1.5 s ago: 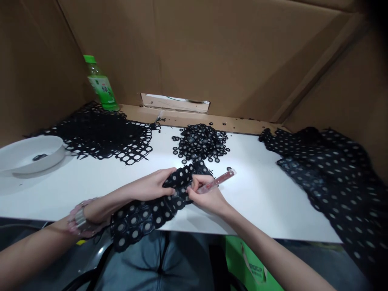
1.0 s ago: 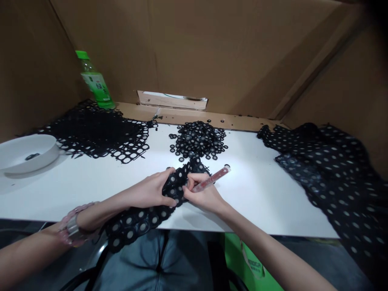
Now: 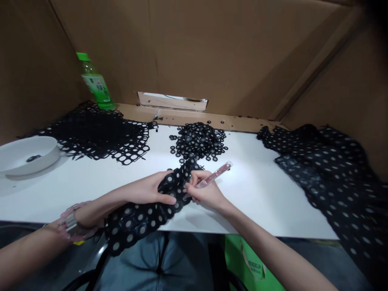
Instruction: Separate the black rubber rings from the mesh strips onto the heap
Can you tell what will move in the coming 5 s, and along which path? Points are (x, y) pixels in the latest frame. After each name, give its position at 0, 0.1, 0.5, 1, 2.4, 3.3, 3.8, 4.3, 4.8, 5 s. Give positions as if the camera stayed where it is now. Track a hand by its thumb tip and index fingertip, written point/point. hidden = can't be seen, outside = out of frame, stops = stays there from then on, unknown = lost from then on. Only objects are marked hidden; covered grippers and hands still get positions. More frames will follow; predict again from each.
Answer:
black rubber strip of rings: (153, 212) (153, 209) (151, 203) (152, 203) (150, 205) stops
pink pen-shaped picking tool: (212, 177) (215, 170) (195, 154) (194, 154) (197, 159) (198, 159) (200, 161) (198, 162) (198, 162) (196, 165)
left hand: (177, 198)/(180, 184) (176, 183)/(172, 182) (172, 173)/(162, 178) (169, 173)/(158, 180) (172, 181)/(157, 182) (173, 177)/(174, 178) (172, 187)/(161, 184) (172, 184)/(160, 181) (171, 184)/(161, 180) (171, 185)/(164, 181)
right hand: (186, 183)/(198, 188) (191, 172)/(203, 176) (177, 155)/(185, 158) (175, 164)/(181, 165) (176, 167)/(186, 170) (178, 163)/(187, 166) (178, 166)/(188, 170) (178, 173)/(186, 175) (177, 173)/(186, 175) (176, 176)/(185, 178)

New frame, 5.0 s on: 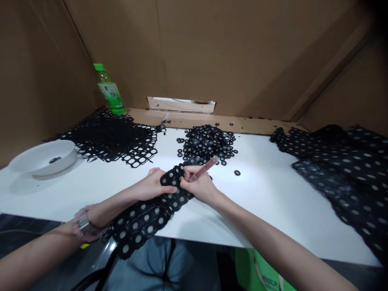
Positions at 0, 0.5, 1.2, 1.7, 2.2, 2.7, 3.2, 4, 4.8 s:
black rubber strip of rings: (154, 210) (153, 209) (153, 209) (153, 211) (155, 211) (154, 205) (155, 208) (172, 213) (174, 217)
pink pen-shaped picking tool: (203, 169) (206, 167) (207, 166) (204, 167) (201, 176) (210, 164) (237, 168) (259, 195) (245, 185)
left hand: (177, 189)/(171, 185) (176, 185)/(177, 181) (181, 190)/(170, 188) (178, 194)/(175, 186) (178, 192)/(178, 186) (180, 175)/(182, 177) (170, 196)/(173, 194) (201, 192)/(200, 192) (210, 190)/(206, 194)
right hand: (183, 180)/(192, 183) (183, 175)/(195, 178) (185, 175)/(195, 178) (183, 180)/(193, 182) (181, 184)/(191, 187) (186, 165)/(198, 171) (210, 163)/(223, 172) (229, 188)/(246, 187) (220, 184)/(229, 189)

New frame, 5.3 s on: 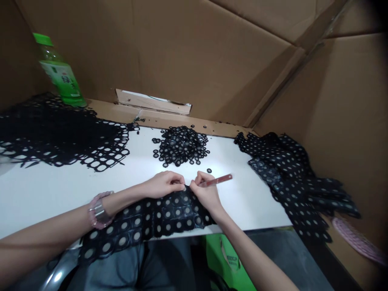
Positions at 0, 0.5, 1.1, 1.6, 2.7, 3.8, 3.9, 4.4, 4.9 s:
black rubber strip of rings: (149, 220) (149, 221) (148, 222) (148, 222) (145, 223) (145, 224) (146, 224) (144, 224) (144, 230)
pink pen-shaped picking tool: (212, 182) (218, 187) (214, 189) (223, 195) (216, 197) (215, 189) (215, 191) (222, 194) (221, 194)
left hand: (186, 187)/(182, 193) (186, 199)/(182, 191) (186, 198)/(184, 192) (187, 191)/(185, 190) (191, 201)/(186, 188) (185, 200)/(184, 188) (186, 200)/(186, 188) (187, 201)/(186, 184) (187, 212)/(195, 183)
right hand: (194, 182)/(201, 188) (196, 189)/(205, 193) (193, 192)/(200, 197) (200, 193)/(210, 199) (196, 198)/(203, 202) (192, 191)/(201, 197) (190, 192)/(200, 199) (196, 193)/(209, 200) (195, 198)/(208, 204)

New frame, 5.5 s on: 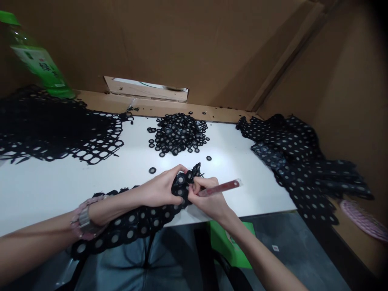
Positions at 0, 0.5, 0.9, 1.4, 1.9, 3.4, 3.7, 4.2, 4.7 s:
black rubber strip of rings: (138, 221) (139, 219) (141, 210) (141, 211) (142, 211) (140, 213) stops
pink pen-shaped picking tool: (218, 188) (219, 180) (210, 155) (201, 157) (204, 157) (212, 166) stops
left hand: (181, 199)/(189, 176) (183, 196)/(188, 175) (181, 172)/(175, 177) (177, 173)/(170, 178) (178, 170)/(172, 175) (178, 175)/(178, 171) (184, 183)/(179, 171) stops
right hand: (191, 188)/(202, 196) (192, 186)/(204, 192) (189, 153)/(199, 160) (184, 163)/(191, 165) (185, 161)/(193, 165) (191, 167)/(200, 172) (190, 173)/(198, 177) stops

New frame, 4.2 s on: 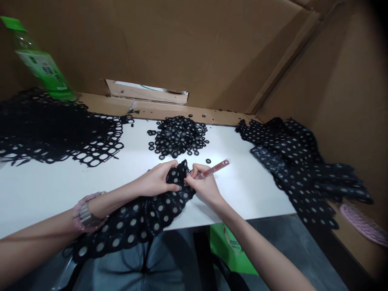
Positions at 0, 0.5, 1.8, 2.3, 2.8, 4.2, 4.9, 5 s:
pink pen-shaped picking tool: (210, 171) (211, 171) (211, 186) (215, 180) (206, 163) (212, 171) (208, 169) (205, 168)
left hand: (180, 187)/(178, 174) (180, 186)/(180, 173) (179, 195)/(182, 176) (182, 173)/(173, 175) (178, 164)/(175, 168) (178, 163)/(181, 169) (183, 169)/(183, 168) (184, 169)/(184, 169)
right hand: (188, 176)/(197, 180) (189, 175)/(198, 180) (186, 186)/(196, 194) (189, 188)/(201, 192) (189, 153)/(194, 161) (195, 162)/(200, 170) (191, 165)/(195, 173) (190, 165)/(194, 173)

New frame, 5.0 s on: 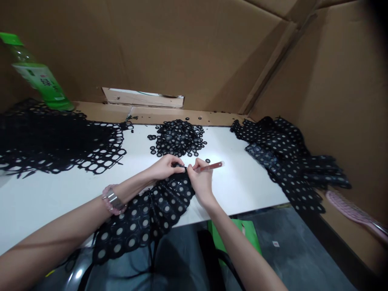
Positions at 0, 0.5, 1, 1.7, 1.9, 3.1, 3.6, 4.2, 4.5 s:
pink pen-shaped picking tool: (206, 167) (214, 169) (215, 169) (214, 168) (218, 171) (210, 171) (219, 172) (209, 205) (203, 202)
right hand: (192, 166)/(196, 173) (196, 165)/(202, 171) (200, 168)/(204, 173) (199, 167)/(203, 172) (201, 167)/(206, 172) (195, 170)/(201, 177) (200, 163)/(206, 172) (199, 184)/(194, 186) (194, 184)/(192, 190)

